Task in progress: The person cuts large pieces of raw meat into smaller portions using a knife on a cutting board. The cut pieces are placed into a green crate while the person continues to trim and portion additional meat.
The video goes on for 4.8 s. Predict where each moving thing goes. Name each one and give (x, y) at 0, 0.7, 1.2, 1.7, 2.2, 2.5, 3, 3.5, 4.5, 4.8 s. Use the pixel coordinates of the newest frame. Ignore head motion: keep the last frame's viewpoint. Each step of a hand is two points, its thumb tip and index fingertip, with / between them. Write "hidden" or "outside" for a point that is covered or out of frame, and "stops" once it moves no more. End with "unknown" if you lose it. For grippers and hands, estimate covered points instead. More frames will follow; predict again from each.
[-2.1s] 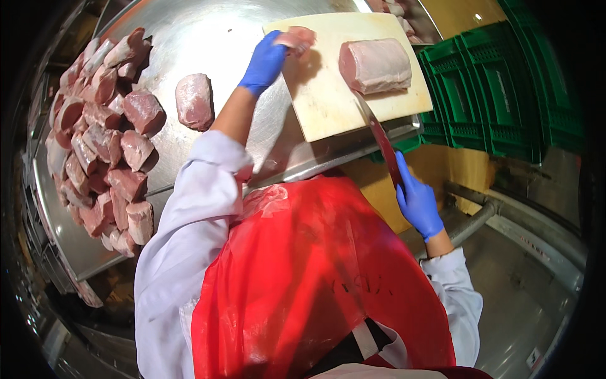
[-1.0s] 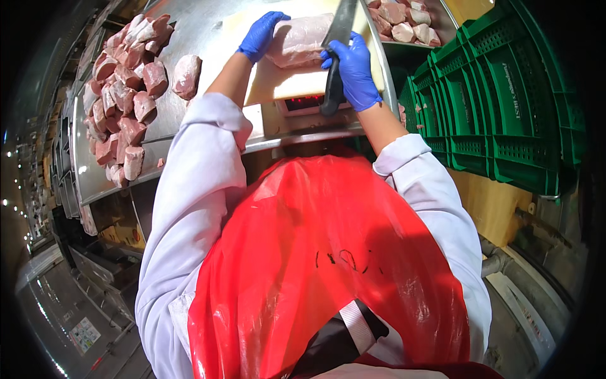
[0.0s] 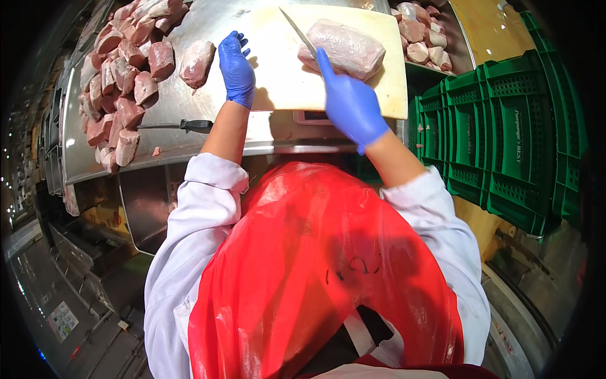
large black-handled knife: (312, 49) (309, 44) (379, 42) (342, 33) (354, 106) (387, 103) (331, 89) (337, 27) (385, 74) (329, 45)
long thin meat strip: hidden hidden hidden (336, 81) (336, 81) (328, 69) (319, 58) (313, 54) (301, 47) (302, 47)
left hand: (231, 41)/(238, 33) (307, 66)/(297, 64) (318, 46)/(312, 47) (293, 65)/(288, 67) (303, 48)/(293, 50) (317, 57)/(309, 57) (315, 60)/(308, 59) (319, 48)/(317, 45) (344, 92)/(339, 77) (335, 91)/(335, 84)
right hand: (336, 93)/(327, 54) (333, 84)/(323, 47) (367, 77)/(394, 51) (357, 72)/(361, 32) (382, 161)/(375, 121) (390, 144)/(399, 106) (341, 139)/(343, 93) (332, 47)/(353, 24) (387, 108)/(397, 65) (361, 91)/(345, 53)

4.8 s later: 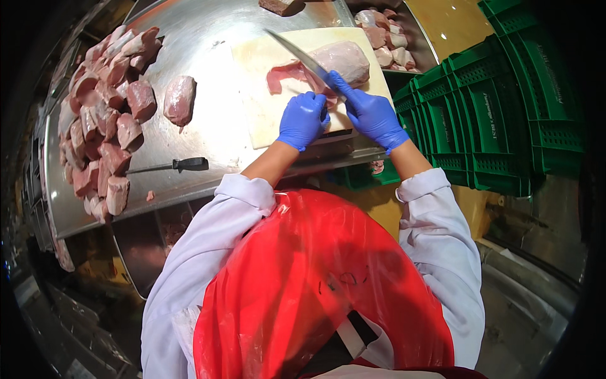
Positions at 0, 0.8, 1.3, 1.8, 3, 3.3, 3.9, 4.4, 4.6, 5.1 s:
large black-handled knife: (317, 69) (345, 100) (304, 56) (358, 158) (367, 77) (300, 67) (368, 82) (330, 90) (373, 103) (365, 43)
large pork loin piece: (340, 64) (340, 64) (340, 64) (340, 64) (332, 76) stops
long thin meat strip: (289, 73) (300, 81) (297, 67) (231, 70) hidden hidden hidden hidden hidden hidden
left hand: (325, 111)/(324, 105) (296, 91)/(291, 79) (298, 93)/(295, 85) (225, 81)/(231, 71) (253, 49)/(277, 48) (204, 78)/(216, 69) (305, 82)/(293, 86) (295, 92)/(291, 94) (290, 96)/(288, 98) (295, 89)/(275, 81)
right hand: (350, 108)/(333, 76) (361, 136)/(356, 94) (301, 81)/(314, 53) (378, 196)/(376, 157) (362, 80)/(363, 68) (322, 88)/(304, 59) (383, 109)/(373, 73) (377, 109)/(343, 89) (418, 118)/(386, 99) (361, 54)/(360, 27)

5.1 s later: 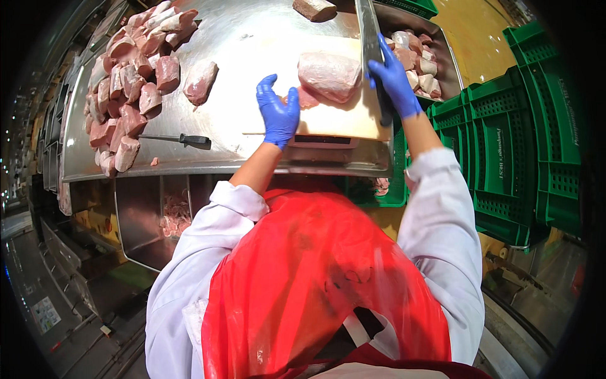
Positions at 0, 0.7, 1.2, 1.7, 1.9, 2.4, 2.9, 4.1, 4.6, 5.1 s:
large black-handled knife: (375, 55) (325, 98) (388, 140) (360, 91) (316, 94) (358, 140) (311, 105) (423, 180) (359, 91) (367, 106)
large pork loin piece: (329, 76) (329, 76) (329, 76) (329, 76) (329, 76) (329, 76) (329, 76) (329, 76) (320, 85) (324, 100)
thin flat meat trimming: (306, 98) (306, 98) (306, 98) (306, 98) (306, 98) (286, 108) (281, 102) hidden hidden hidden
left hand: (297, 89)/(280, 78) (216, 53)/(222, 48) (323, 110)/(306, 111) (314, 108)/(305, 110) (310, 110)/(304, 113) (289, 113)/(281, 109) (296, 112)/(293, 107) (383, 68)/(381, 58) (315, 53)/(327, 62) (301, 83)/(311, 74)
right hand: (368, 65)/(373, 39) (357, 129)/(345, 97) (401, 171)/(399, 141) (362, 121)/(367, 88) (340, 129)/(333, 97) (379, 175)/(369, 140) (334, 144)/(321, 110) (409, 191)/(435, 176) (348, 94)/(355, 87) (357, 102)/(368, 92)

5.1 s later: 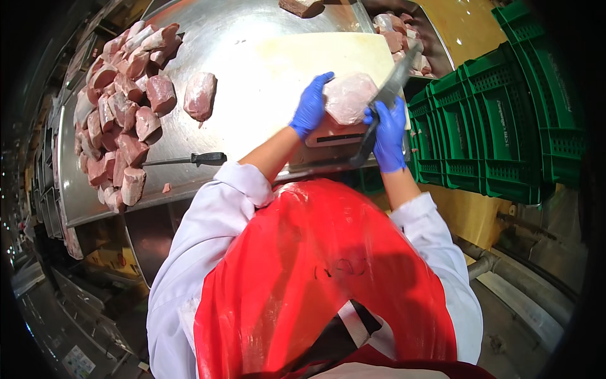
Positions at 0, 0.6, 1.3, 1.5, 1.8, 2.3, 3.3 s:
large black-handled knife: (386, 99) (350, 109) (370, 102) (364, 97) (343, 125) (359, 107) (339, 110)
left hand: (319, 83)/(325, 72) (275, 80)/(283, 72) (337, 109)/(329, 110) (328, 108)/(325, 108) (320, 107)/(317, 107) (333, 107)/(321, 103) (311, 105)/(307, 102)
right hand: (377, 96)/(384, 85) (362, 150)/(364, 120) (370, 138)/(386, 110) (362, 132)/(376, 103) (357, 168)/(356, 136) (361, 150)/(368, 117) (352, 160)/(349, 121)

